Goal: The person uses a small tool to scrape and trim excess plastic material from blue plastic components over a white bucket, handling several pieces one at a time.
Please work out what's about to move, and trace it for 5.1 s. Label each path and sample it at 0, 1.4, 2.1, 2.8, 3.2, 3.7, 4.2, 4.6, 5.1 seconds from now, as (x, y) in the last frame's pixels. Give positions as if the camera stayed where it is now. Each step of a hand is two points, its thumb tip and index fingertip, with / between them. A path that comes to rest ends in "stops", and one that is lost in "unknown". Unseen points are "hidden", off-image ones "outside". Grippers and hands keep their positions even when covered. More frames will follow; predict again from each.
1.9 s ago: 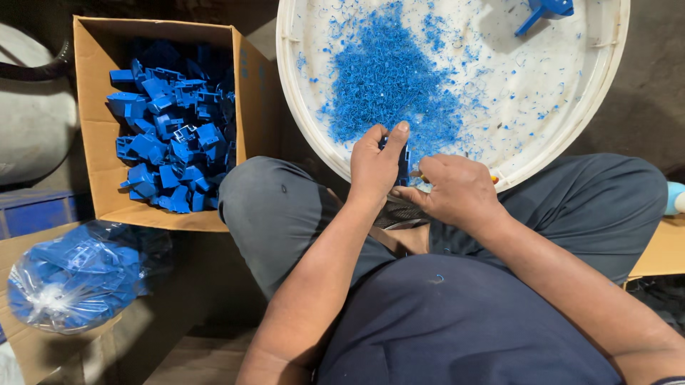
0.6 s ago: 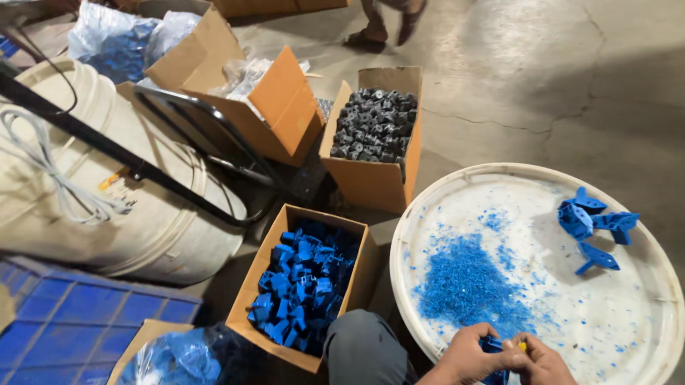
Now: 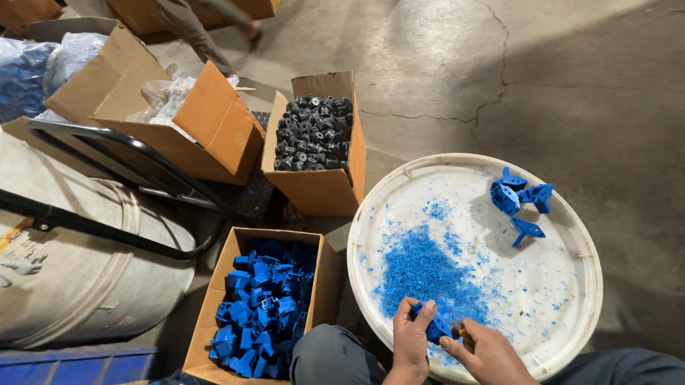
blue plastic housing: (431, 323) (442, 335) (442, 337) (441, 338) (441, 339) (441, 341) (446, 332) (446, 345) (447, 348)
yellow utility knife: (467, 338) (471, 356) (472, 358) (473, 350) (472, 352) (475, 369) (485, 349) (476, 358) (476, 363)
left hand: (431, 303)/(424, 310) (435, 323)/(433, 320) (440, 321)/(437, 321) (441, 313)/(437, 320) (444, 314)/(439, 322) (454, 324)/(444, 327) (436, 315)/(441, 308) (429, 305)/(438, 327) (431, 304)/(439, 325)
right hand: (444, 342)/(460, 341) (443, 357)/(469, 363) (447, 355)/(470, 368) (445, 366)/(464, 347) (445, 365)/(464, 351) (447, 375)/(476, 379) (455, 355)/(471, 344) (451, 374)/(472, 360) (451, 374)/(479, 375)

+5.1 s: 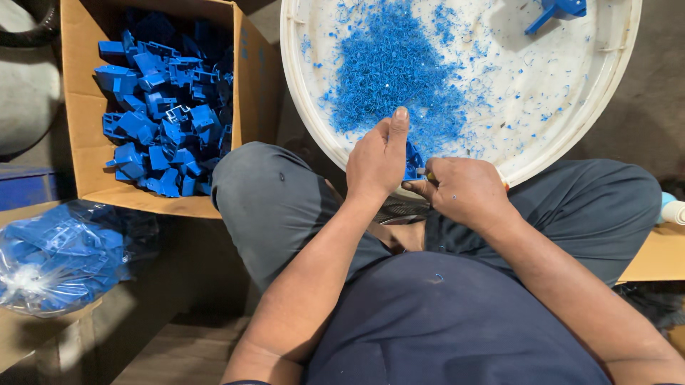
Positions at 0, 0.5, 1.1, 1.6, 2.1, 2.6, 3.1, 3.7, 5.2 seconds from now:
blue plastic housing: (410, 161) (405, 152) (409, 151) (373, 137) (374, 153) (373, 155) (375, 153) (371, 149) (379, 149)
yellow utility knife: (437, 174) (441, 176) (436, 154) (426, 200) (406, 177) (396, 192) (402, 184) (412, 180) (404, 176)
left hand: (402, 110)/(403, 135) (381, 109)/(401, 128) (405, 134)/(394, 119) (355, 114)/(359, 125) (367, 129)/(360, 139) (365, 130)/(360, 139) (365, 129)/(360, 139) (362, 125)/(360, 129) (374, 129)/(369, 135)
right hand: (408, 186)/(436, 186) (417, 189)/(439, 185) (414, 152)/(423, 160) (423, 180)/(403, 165) (409, 187)/(400, 170) (398, 198)/(387, 191) (408, 199)/(393, 176) (410, 190)/(408, 174) (405, 186)/(399, 175)

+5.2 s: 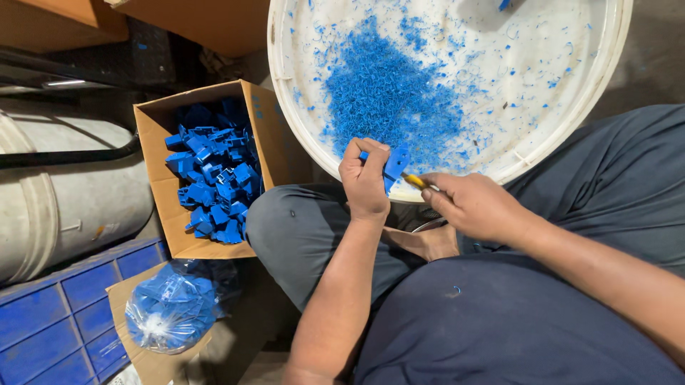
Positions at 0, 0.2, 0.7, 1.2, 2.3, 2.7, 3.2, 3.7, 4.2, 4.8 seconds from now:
blue plastic housing: (393, 167) (394, 167) (395, 163) (408, 167) (426, 176) (429, 179) (428, 173) (427, 171) (424, 169) (422, 168)
yellow utility knife: (426, 186) (427, 187) (428, 183) (453, 152) (460, 187) (457, 187) (455, 182) (455, 182) (452, 175) (460, 173)
left hand: (384, 150)/(379, 157) (383, 150)/(379, 157) (382, 145)/(378, 157) (398, 146)/(396, 157) (447, 204)/(438, 164) (446, 207)/(442, 168) (455, 194)/(441, 163) (456, 192)/(441, 162) (460, 180)/(427, 154) (453, 184)/(434, 156)
right hand: (428, 196)/(422, 186) (431, 197)/(423, 183) (432, 192)/(423, 174) (441, 165)/(438, 160) (462, 192)/(457, 179) (458, 195)/(459, 180) (462, 186)/(456, 176) (458, 188)/(453, 175) (457, 182)/(449, 168) (461, 178)/(458, 170)

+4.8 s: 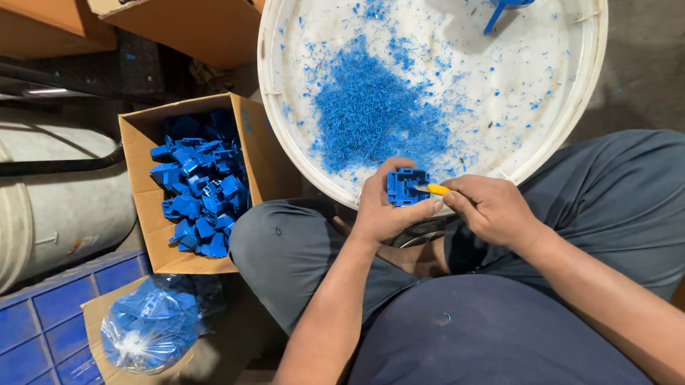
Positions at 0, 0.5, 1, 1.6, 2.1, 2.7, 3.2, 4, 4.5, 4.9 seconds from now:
left hand: (438, 204)/(419, 175) (436, 207)/(420, 171) (437, 208)/(420, 172) (434, 203)/(418, 174) (428, 204)/(417, 172) (428, 207)/(420, 174) (425, 209)/(418, 178) (442, 196)/(413, 174) (443, 199)/(414, 169) (445, 201)/(415, 170)
right hand: (446, 197)/(444, 189) (444, 200)/(440, 191) (443, 200)/(439, 191) (448, 193)/(448, 195) (448, 192)/(452, 201) (446, 193)/(450, 202) (441, 197)/(442, 200) (448, 195)/(433, 173) (444, 185)/(449, 191) (442, 185)/(443, 192)

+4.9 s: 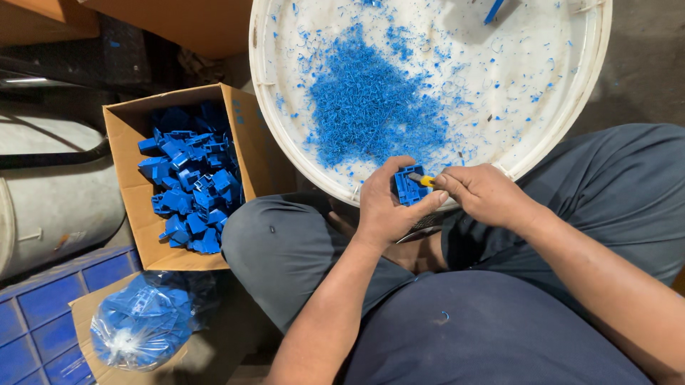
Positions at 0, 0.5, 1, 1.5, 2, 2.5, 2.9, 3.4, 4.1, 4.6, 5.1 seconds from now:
left hand: (443, 196)/(413, 165) (437, 194)/(412, 166) (437, 187)/(409, 161) (439, 188)/(408, 159) (431, 188)/(409, 160) (426, 191)/(412, 161) (435, 189)/(409, 158) (434, 189)/(413, 160) (431, 191)/(414, 160) (425, 201)/(419, 168) (422, 205)/(417, 171)
right hand: (439, 180)/(440, 187) (437, 183)/(438, 190) (439, 183)/(438, 178) (435, 185)/(435, 178) (438, 180)/(441, 180) (434, 183)/(444, 183) (438, 178)/(434, 169) (437, 183)/(435, 172) (434, 183)/(436, 172) (440, 195)/(434, 187) (441, 204)/(432, 188)

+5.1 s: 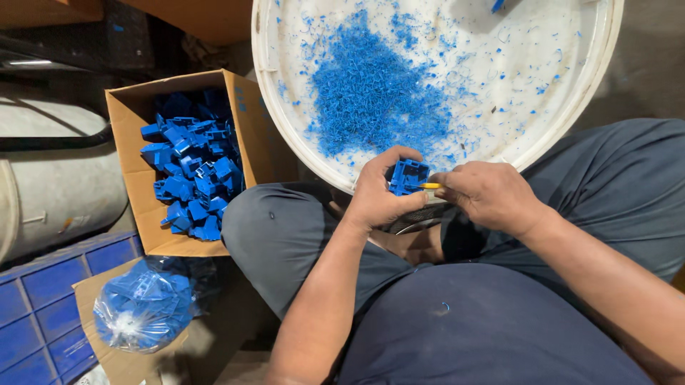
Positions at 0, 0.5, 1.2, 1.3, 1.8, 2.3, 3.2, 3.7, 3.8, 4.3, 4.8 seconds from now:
blue plastic housing: (409, 178) (407, 178) (410, 181) (410, 181) (409, 181) (408, 180) (404, 209) (416, 216) (412, 214) (416, 184) (433, 174)
yellow utility knife: (440, 186) (439, 186) (439, 187) (439, 187) (439, 188) (437, 188) (481, 185) (481, 185) (480, 184) (472, 171) (467, 153)
left hand: (423, 197)/(418, 163) (421, 198)/(417, 164) (422, 205)/(423, 166) (423, 205)/(424, 167) (420, 204)/(422, 167) (429, 199)/(421, 163) (431, 245)/(413, 185) (430, 259)/(427, 192) (426, 258)/(428, 193) (422, 210)/(400, 176) (447, 192)/(425, 168)
right hand: (442, 196)/(433, 180) (439, 193)/(436, 177) (440, 196)/(438, 175) (440, 197)/(438, 176) (437, 197)/(438, 177) (437, 195)/(436, 178) (482, 192)/(468, 186) (485, 193)/(470, 192) (484, 191)/(469, 189) (456, 187)/(448, 164) (454, 159)/(449, 162)

